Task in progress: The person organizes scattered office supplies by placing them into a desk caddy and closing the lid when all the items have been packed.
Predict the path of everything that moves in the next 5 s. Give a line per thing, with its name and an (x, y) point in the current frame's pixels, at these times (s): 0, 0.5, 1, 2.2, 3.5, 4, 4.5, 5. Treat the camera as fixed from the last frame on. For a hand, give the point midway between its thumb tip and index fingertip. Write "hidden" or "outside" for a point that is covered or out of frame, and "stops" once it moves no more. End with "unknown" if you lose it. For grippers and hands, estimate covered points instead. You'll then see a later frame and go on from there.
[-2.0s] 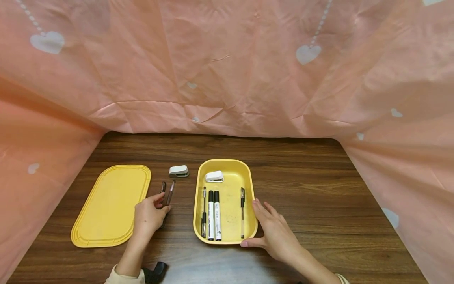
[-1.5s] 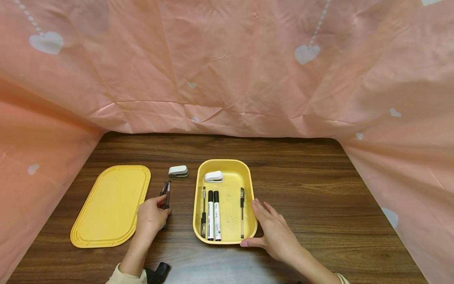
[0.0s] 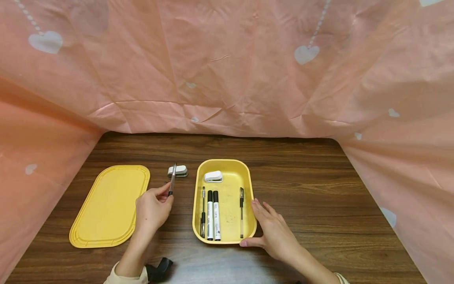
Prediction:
clear gel pen with black grip: (172, 189) (188, 181) (209, 185) (235, 206) (235, 213) stops
left hand: (175, 189) (193, 183) (214, 187) (241, 205) (241, 214) (241, 214) (241, 208) (233, 195)

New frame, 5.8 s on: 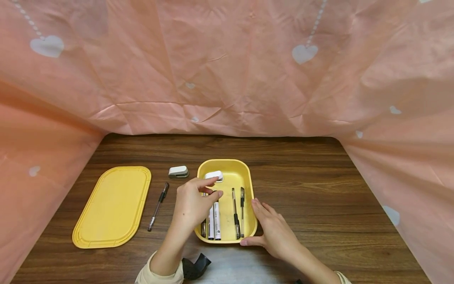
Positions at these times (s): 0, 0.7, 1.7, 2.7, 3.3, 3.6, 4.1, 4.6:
clear gel pen with black cap: (158, 207) (158, 207) (158, 207) (158, 207) (160, 201) (160, 202) (161, 201) (174, 187)
left hand: (225, 185) (191, 171) (161, 180) (161, 195) (162, 198) (161, 199) (163, 197) (179, 183)

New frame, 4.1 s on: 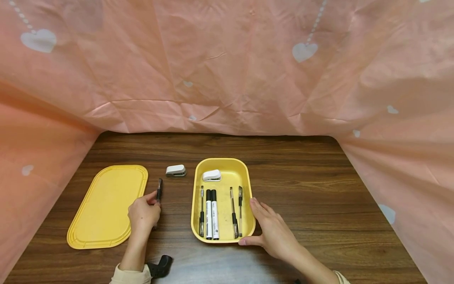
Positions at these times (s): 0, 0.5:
clear gel pen with black cap: (158, 201) (172, 188)
left hand: (160, 197) (176, 182)

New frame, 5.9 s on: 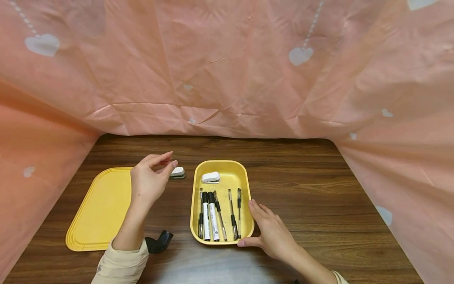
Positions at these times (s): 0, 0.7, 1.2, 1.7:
left hand: (179, 157) (170, 162) (172, 166) (174, 171)

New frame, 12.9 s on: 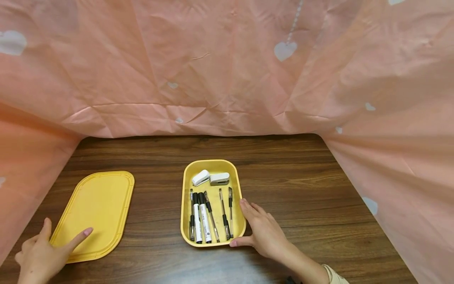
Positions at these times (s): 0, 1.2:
left hand: (70, 225) (76, 232)

